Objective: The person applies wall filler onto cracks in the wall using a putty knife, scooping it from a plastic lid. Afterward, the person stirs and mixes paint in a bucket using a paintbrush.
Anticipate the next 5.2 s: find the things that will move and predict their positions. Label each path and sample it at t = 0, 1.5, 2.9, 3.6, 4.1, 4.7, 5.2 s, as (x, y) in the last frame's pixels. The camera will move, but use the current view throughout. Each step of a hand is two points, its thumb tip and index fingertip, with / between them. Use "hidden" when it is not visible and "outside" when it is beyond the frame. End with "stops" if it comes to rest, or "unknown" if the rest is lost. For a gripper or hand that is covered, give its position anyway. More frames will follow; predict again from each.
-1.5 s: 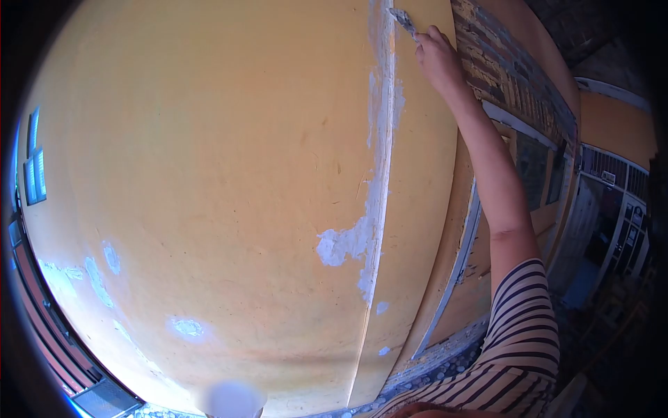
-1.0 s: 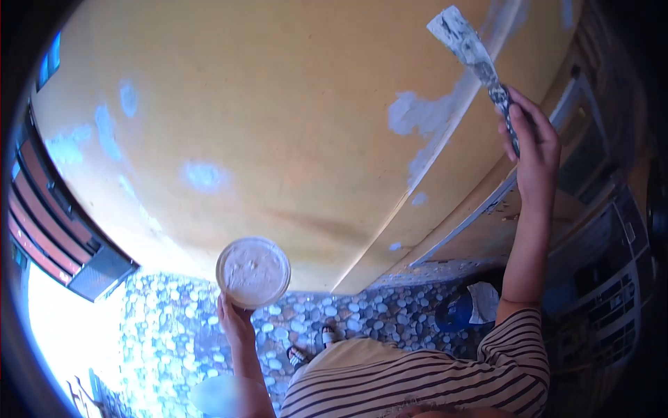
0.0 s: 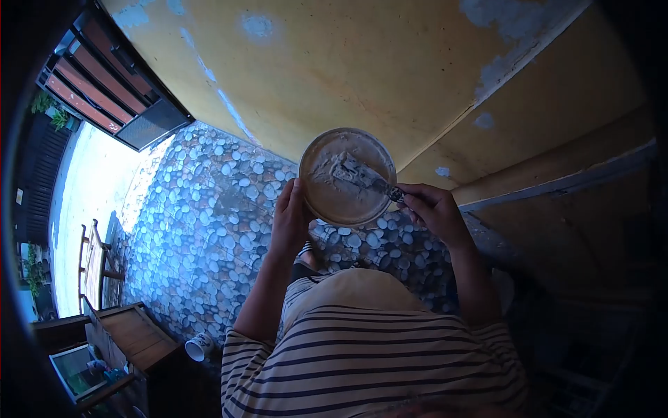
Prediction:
putty knife with dark handle: (378, 184) (378, 175) (384, 171) (378, 171) (375, 173) (373, 168) (357, 167)
round plastic lid with wall filler: (348, 177) (338, 190) (329, 186) (329, 197) (328, 184) (310, 174) (305, 171)
left hand: (295, 181)/(312, 179) (287, 168)/(309, 173) (282, 158)/(302, 164) (289, 161)/(307, 171) (282, 162)/(303, 166) (264, 152)/(286, 155) (265, 150)/(283, 154)
right hand: (408, 199)/(400, 188) (412, 181)/(404, 170) (410, 171)/(408, 164) (399, 166)/(398, 161) (397, 176)/(396, 168) (393, 178)/(398, 165) (375, 178)/(378, 166)

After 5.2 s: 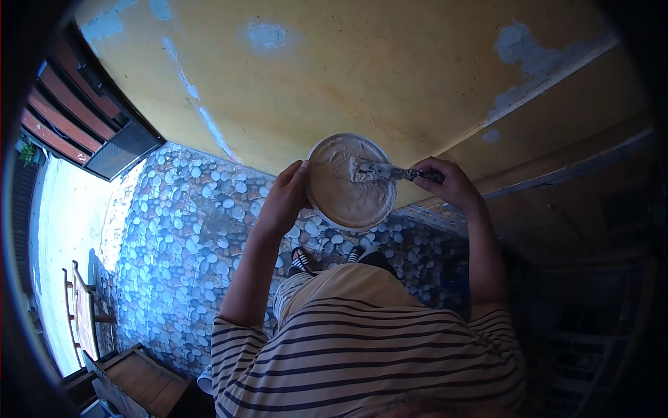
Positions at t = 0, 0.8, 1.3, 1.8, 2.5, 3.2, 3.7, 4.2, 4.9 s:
putty knife with dark handle: (396, 173) (394, 166) (508, 119) hidden hidden hidden hidden hidden hidden
round plastic lid with wall filler: (351, 182) (362, 182) (375, 171) (369, 164) (343, 140) (332, 143) (330, 148) (327, 160) (319, 162)
left hand: (305, 162)/(320, 166) (319, 167)/(332, 169) (329, 158)/(343, 161) (326, 166)/(336, 164) (307, 158)/(313, 151) (297, 163)/(301, 154) (291, 163)/(299, 156) (291, 175)/(295, 168) (281, 178)/(287, 170)
right hand: (416, 183)/(416, 171) (411, 175)/(410, 164) (520, 149)/(517, 137) unknown

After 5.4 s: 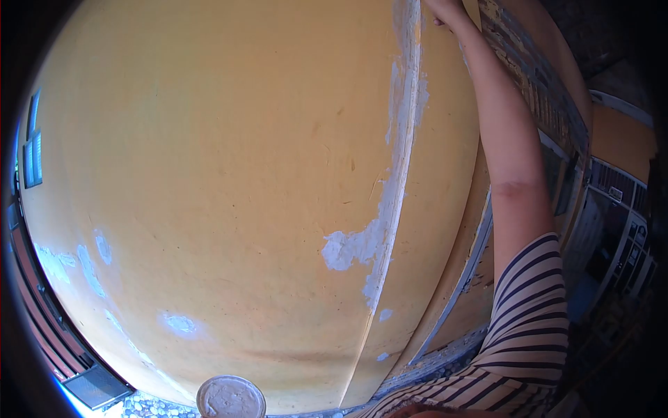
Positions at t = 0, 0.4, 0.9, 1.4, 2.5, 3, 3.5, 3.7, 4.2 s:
putty knife with dark handle: hidden (418, 13) (418, 46) (417, 21) hidden hidden (415, 1) (372, 27) (296, 338)
round plastic lid with wall filler: (231, 402) (232, 401) (232, 407) (240, 413) (235, 411) (235, 408) (234, 404) (230, 409) outside
right hand: outside/(426, 0) (419, 15)/(423, 25) (424, 58)/(425, 60) (424, 33)/(424, 29) outside unknown

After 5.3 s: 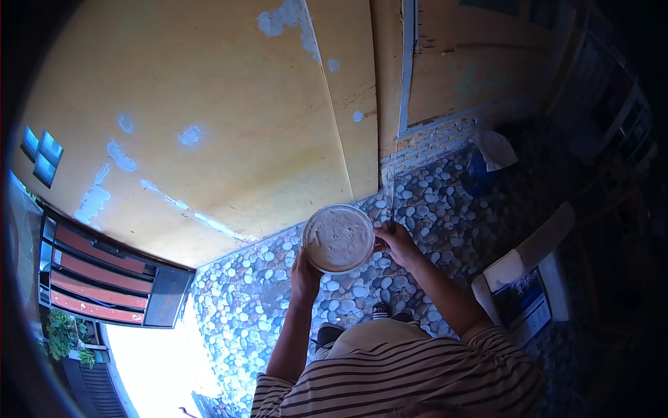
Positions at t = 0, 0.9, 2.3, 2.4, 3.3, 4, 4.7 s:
putty knife with dark handle: (390, 206) (320, 271) (306, 228) (313, 224) (376, 206) (339, 183) (318, 128)
round plastic lid with wall filler: (338, 239) (273, 299) (251, 254) (257, 249) (319, 248) (308, 194) (306, 147)
left hand: (315, 255)/(309, 244) (361, 348)/(351, 336) (336, 332)/(352, 327) (345, 337)/(356, 341) (299, 268)/(294, 259) (283, 206)/(290, 201) (277, 147)/(289, 148)
right hand: (375, 227)/(382, 233) (304, 295)/(312, 294) (286, 251)/(295, 258) (293, 246)/(303, 253) (372, 231)/(377, 234) (356, 190)/(350, 179) (334, 128)/(324, 122)

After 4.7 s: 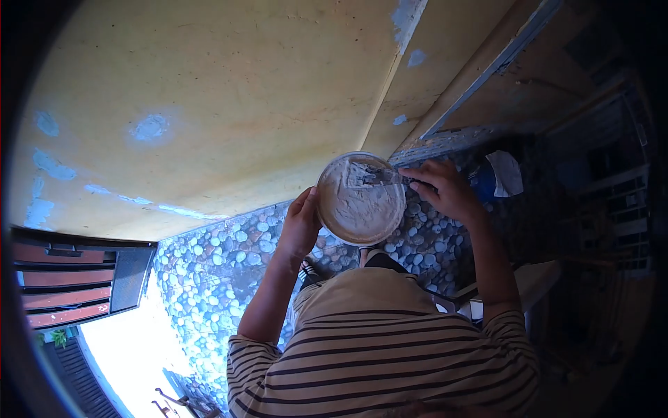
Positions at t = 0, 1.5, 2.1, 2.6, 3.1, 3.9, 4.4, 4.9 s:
putty knife with dark handle: (389, 177) (377, 191) (380, 189) (389, 183) (413, 156) (429, 86) (433, 83) (411, 83)
round plastic lid with wall filler: (361, 199) (365, 195) (365, 186) (374, 187) (378, 149) (348, 161) (346, 171) (346, 181)
left hand: (312, 188)/(329, 187) (318, 187)/(333, 185) (321, 179)/(337, 177) (330, 178)/(346, 176) (332, 145)/(349, 143) (305, 163)/(320, 158) (302, 173)/(317, 168) (303, 185)/(317, 180)
right hand: (416, 188)/(404, 173) (403, 207)/(395, 189) (402, 212)/(395, 192) (409, 203)/(405, 183) (426, 174)/(425, 157) (446, 100)/(441, 99) (448, 98)/(444, 97) (415, 113)/(418, 91)

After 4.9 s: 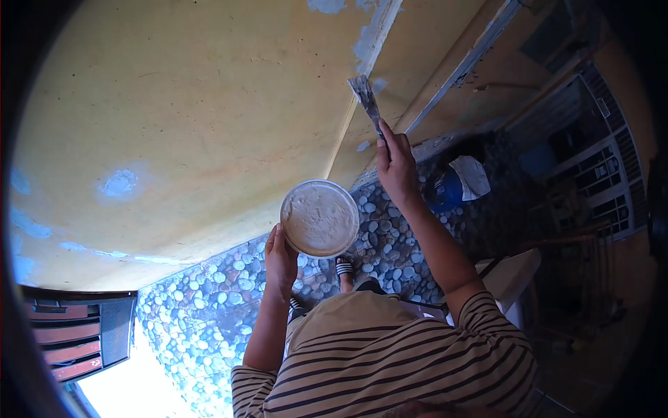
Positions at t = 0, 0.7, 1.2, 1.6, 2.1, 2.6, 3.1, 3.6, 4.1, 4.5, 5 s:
putty knife with dark handle: (374, 114) (355, 120) (355, 134) (366, 122) (374, 129) (394, 109) (398, 111) (382, 115) (355, 108) (344, 106) (342, 125)
round plastic lid with wall filler: (319, 218) (312, 227) (313, 225) (285, 225) (276, 230) (279, 231) (280, 231) (282, 237) stops
left hand: (278, 227)/(291, 220) (273, 235)/(285, 229) (272, 233)/(284, 226) (246, 239)/(257, 228) (238, 246)/(250, 235) (241, 246)/(251, 235) (241, 247)/(253, 236) (244, 250)/(255, 240) stops
right hand: (380, 143)/(381, 121) (356, 151)/(364, 129) (356, 157)/(363, 136) (372, 149)/(374, 130) (383, 151)/(380, 142) (411, 120)/(408, 120) (413, 127)/(412, 120) (387, 137)/(391, 122) (350, 134)/(361, 112) (338, 126)/(350, 106) (338, 146)/(350, 126)

